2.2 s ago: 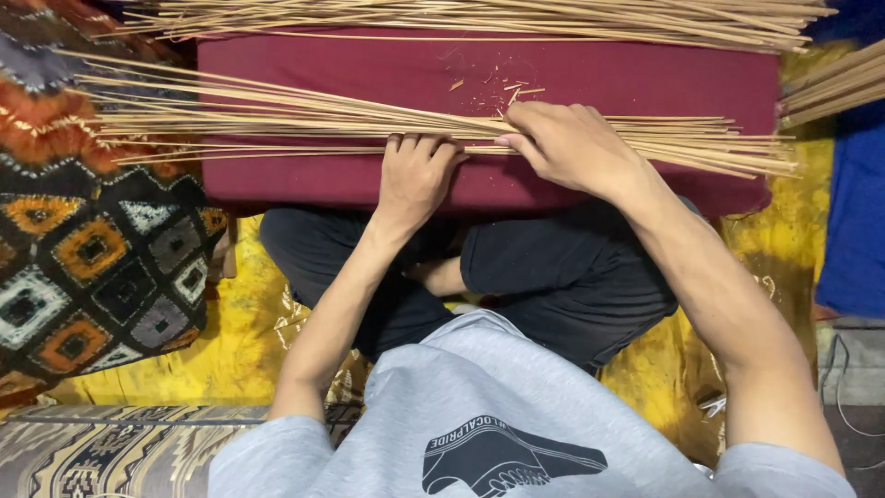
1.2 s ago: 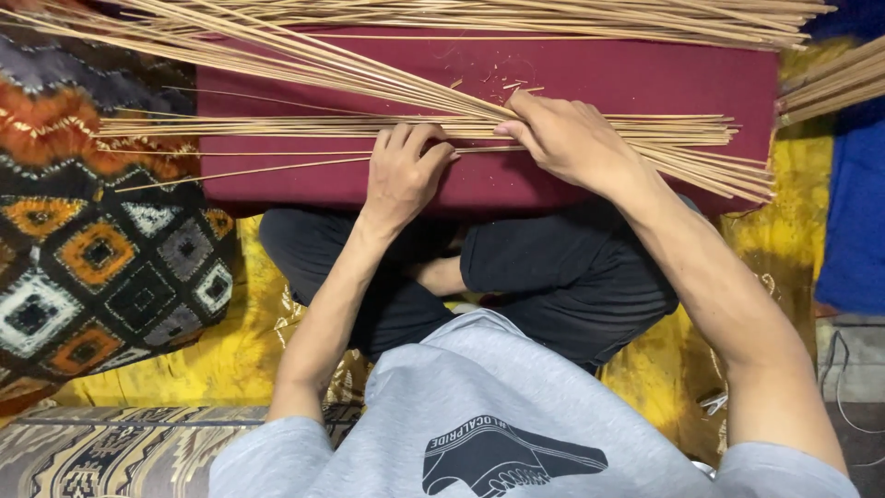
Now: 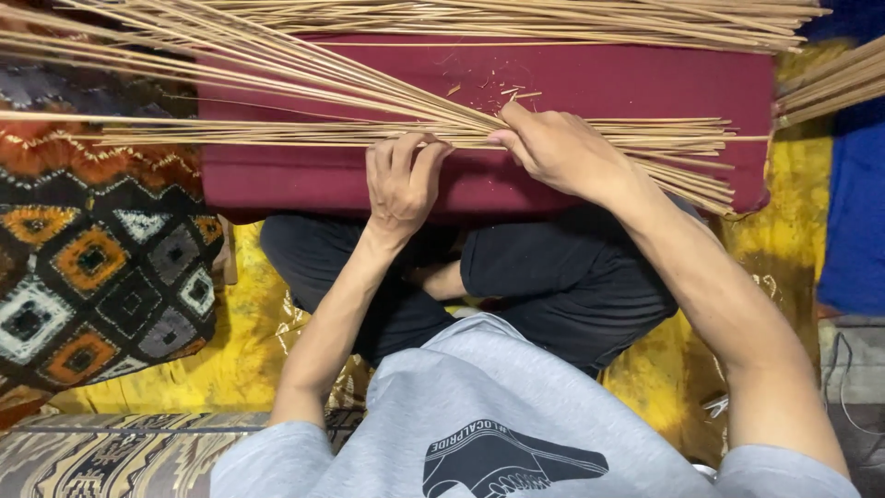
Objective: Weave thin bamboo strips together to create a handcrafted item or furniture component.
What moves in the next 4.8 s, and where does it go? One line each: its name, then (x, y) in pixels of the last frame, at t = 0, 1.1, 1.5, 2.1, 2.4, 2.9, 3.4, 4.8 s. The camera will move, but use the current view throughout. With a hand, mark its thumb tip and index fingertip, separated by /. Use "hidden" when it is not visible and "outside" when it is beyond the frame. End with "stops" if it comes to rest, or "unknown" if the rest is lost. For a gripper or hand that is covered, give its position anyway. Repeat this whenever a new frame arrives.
bundle of thin bamboo strips: (422, 111) (423, 105) (417, 103) (418, 96) (410, 93) (419, 105) (411, 101) (418, 72)
left hand: (451, 145)/(442, 144) (454, 145)/(446, 145) (454, 143)/(451, 139) (443, 140)/(434, 143) (443, 145)/(438, 145) (455, 149)/(446, 145) (459, 152)/(448, 148) (467, 152)/(467, 148)
right hand: (493, 137)/(521, 139) (513, 130)/(519, 131) (515, 127)/(519, 129) (518, 125)/(528, 125) (514, 127)/(523, 130) (513, 136)/(526, 134) (508, 134)/(525, 136) (524, 130)/(510, 104)

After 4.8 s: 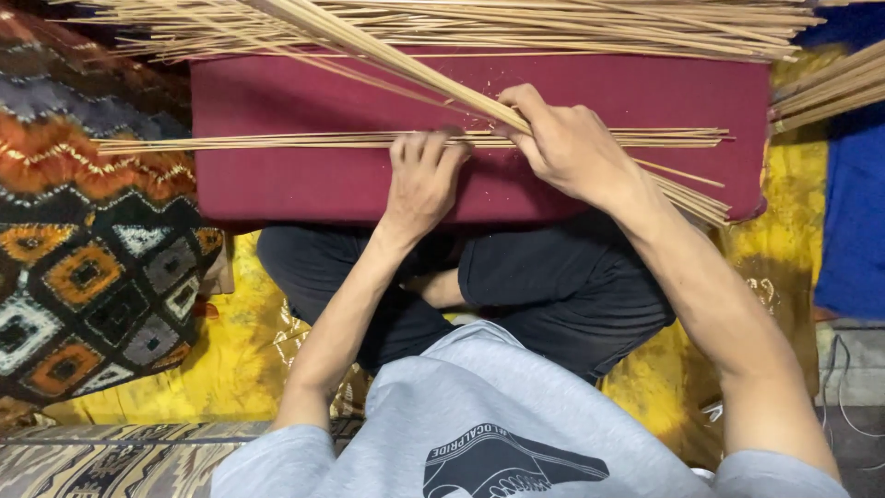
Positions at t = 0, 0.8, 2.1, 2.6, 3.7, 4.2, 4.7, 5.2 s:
bundle of thin bamboo strips: (415, 75) (403, 95) (406, 84) (399, 99) (405, 87) (399, 96) (400, 78) (394, 71)
left hand: (464, 154)/(464, 150) (453, 139)/(453, 136) (448, 146)/(440, 139) (448, 140)/(438, 132) (449, 140)/(433, 129) (441, 142)/(437, 142) (429, 145)/(418, 126) (432, 147)/(422, 145)
right hand: (521, 132)/(507, 106) (508, 136)/(511, 132) (516, 130)/(516, 126) (507, 143)/(500, 132) (517, 141)/(506, 127) (519, 136)/(509, 121) stops

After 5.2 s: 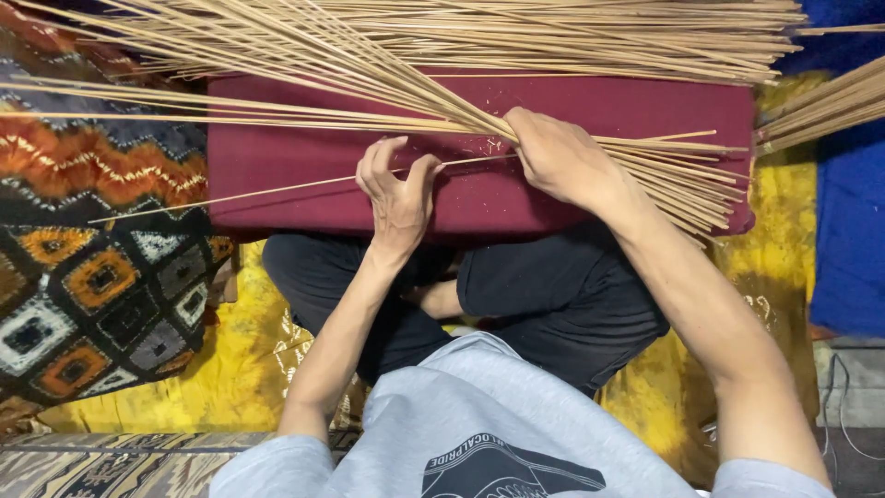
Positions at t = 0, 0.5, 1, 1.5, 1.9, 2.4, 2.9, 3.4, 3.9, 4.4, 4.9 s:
bundle of thin bamboo strips: (408, 94) (413, 155) (441, 158) (394, 171) (396, 183) (404, 172) (407, 161) (391, 152) (357, 156) (382, 164) (422, 160)
left hand: (441, 165)/(432, 162) (439, 147)/(437, 156) (462, 156)/(449, 153) (495, 164)/(480, 171) (513, 163)/(496, 176) (529, 169)/(510, 184) (532, 152)/(512, 172) (533, 165)/(532, 177) (533, 162)/(533, 164) (516, 151)/(497, 163) (519, 164)/(513, 169)
right hand: (522, 151)/(518, 142) (502, 182)/(511, 160) (569, 154)/(574, 146) (773, 90)/(652, 68) (840, 89)/(739, 28) (793, 69)/(683, 57) (804, 69)/(714, 57) (734, 66)/(646, 69) (608, 170)/(603, 86) (601, 168)/(603, 164) (573, 186)/(577, 181)

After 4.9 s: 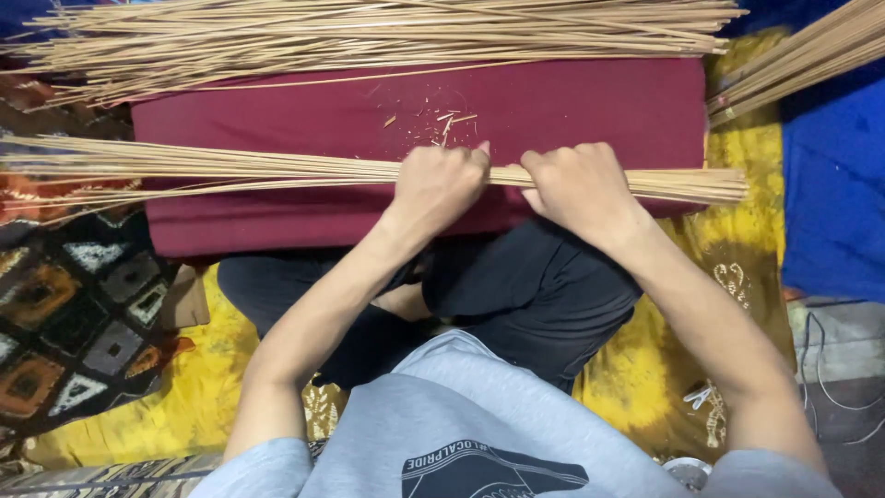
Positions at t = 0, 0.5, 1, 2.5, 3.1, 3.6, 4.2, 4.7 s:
bundle of thin bamboo strips: (373, 172) (423, 155) (363, 176) (345, 181) (363, 195) (347, 195) (359, 191) (359, 191)
single thin bamboo strip: (366, 76) (366, 76) (366, 76) (366, 76) (366, 76) (366, 76) (366, 76) (423, 69)
left hand: (476, 166)/(471, 171) (398, 132)/(377, 158) (357, 182)/(341, 183) (364, 176)/(350, 183) (363, 178)/(355, 177) (374, 203)/(379, 166) (396, 102)/(398, 102) (412, 104)/(438, 94)
right hand: (535, 183)/(539, 178) (634, 123)/(629, 122) (564, 159)/(571, 162) (550, 169)/(540, 158) (544, 170)/(543, 158) (539, 177)/(532, 139) (519, 81)/(506, 68) (492, 76)/(480, 67)

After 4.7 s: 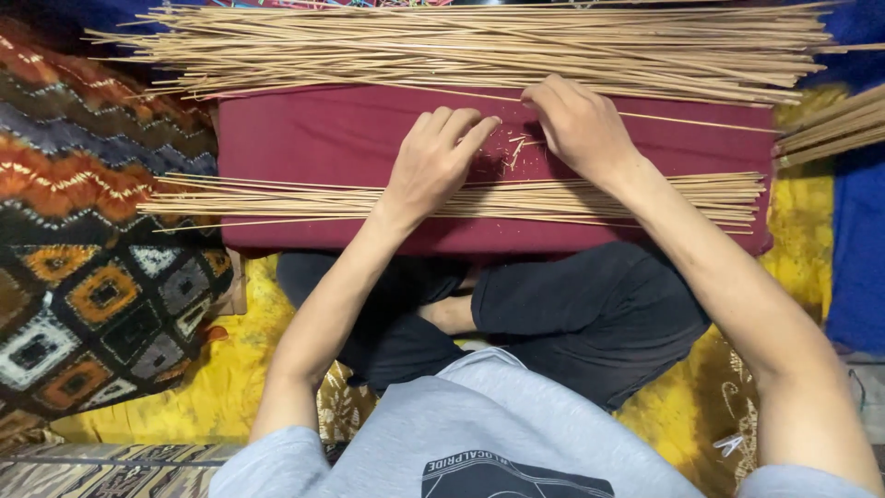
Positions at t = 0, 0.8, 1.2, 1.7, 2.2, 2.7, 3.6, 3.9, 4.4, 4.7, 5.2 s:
single thin bamboo strip: (484, 95) (337, 153) (311, 157) (296, 176) (278, 185) (265, 138) (332, 160) (383, 163) (463, 159) (489, 161) (495, 162)
left hand: (465, 126)/(491, 119) (454, 141)/(462, 145) (445, 142)/(458, 147) (460, 162)/(471, 162) (471, 159)/(464, 165) (498, 151)/(507, 151) (464, 146)/(483, 144) (470, 157)/(480, 158) (448, 152)/(455, 154) (455, 152)/(460, 154) (462, 160)/(472, 155)
right hand: (541, 106)/(530, 97) (508, 141)/(495, 139) (545, 138)/(532, 134) (523, 154)/(511, 134) (565, 138)/(550, 138) (523, 162)/(508, 159) (543, 147)/(536, 145) (520, 160)/(513, 158) (543, 153)/(534, 159) (539, 153)/(527, 160) (531, 158)/(530, 167)

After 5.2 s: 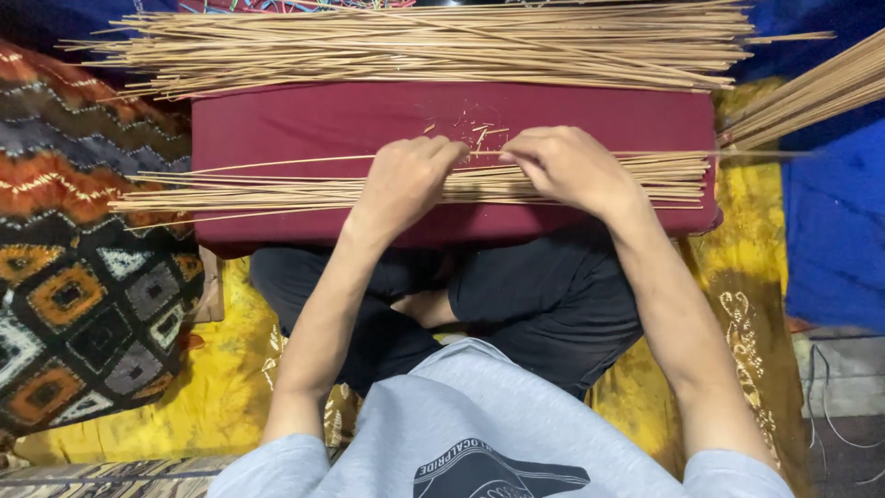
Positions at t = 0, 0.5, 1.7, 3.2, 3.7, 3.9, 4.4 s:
single thin bamboo strip: (477, 152) (604, 172) (628, 191) (616, 165) (596, 178) (566, 158) (547, 173)
left hand: (448, 161)/(458, 156) (467, 173)/(469, 171) (411, 173)/(437, 179) (349, 144)/(382, 138) (386, 171)/(402, 171) (318, 167)/(327, 158) (343, 171)/(358, 169)
right hand: (512, 156)/(513, 165) (498, 170)/(500, 179) (503, 176)/(466, 170) (498, 150)/(458, 147) (485, 176)/(463, 173) (506, 160)/(487, 157) (504, 174)/(490, 177)

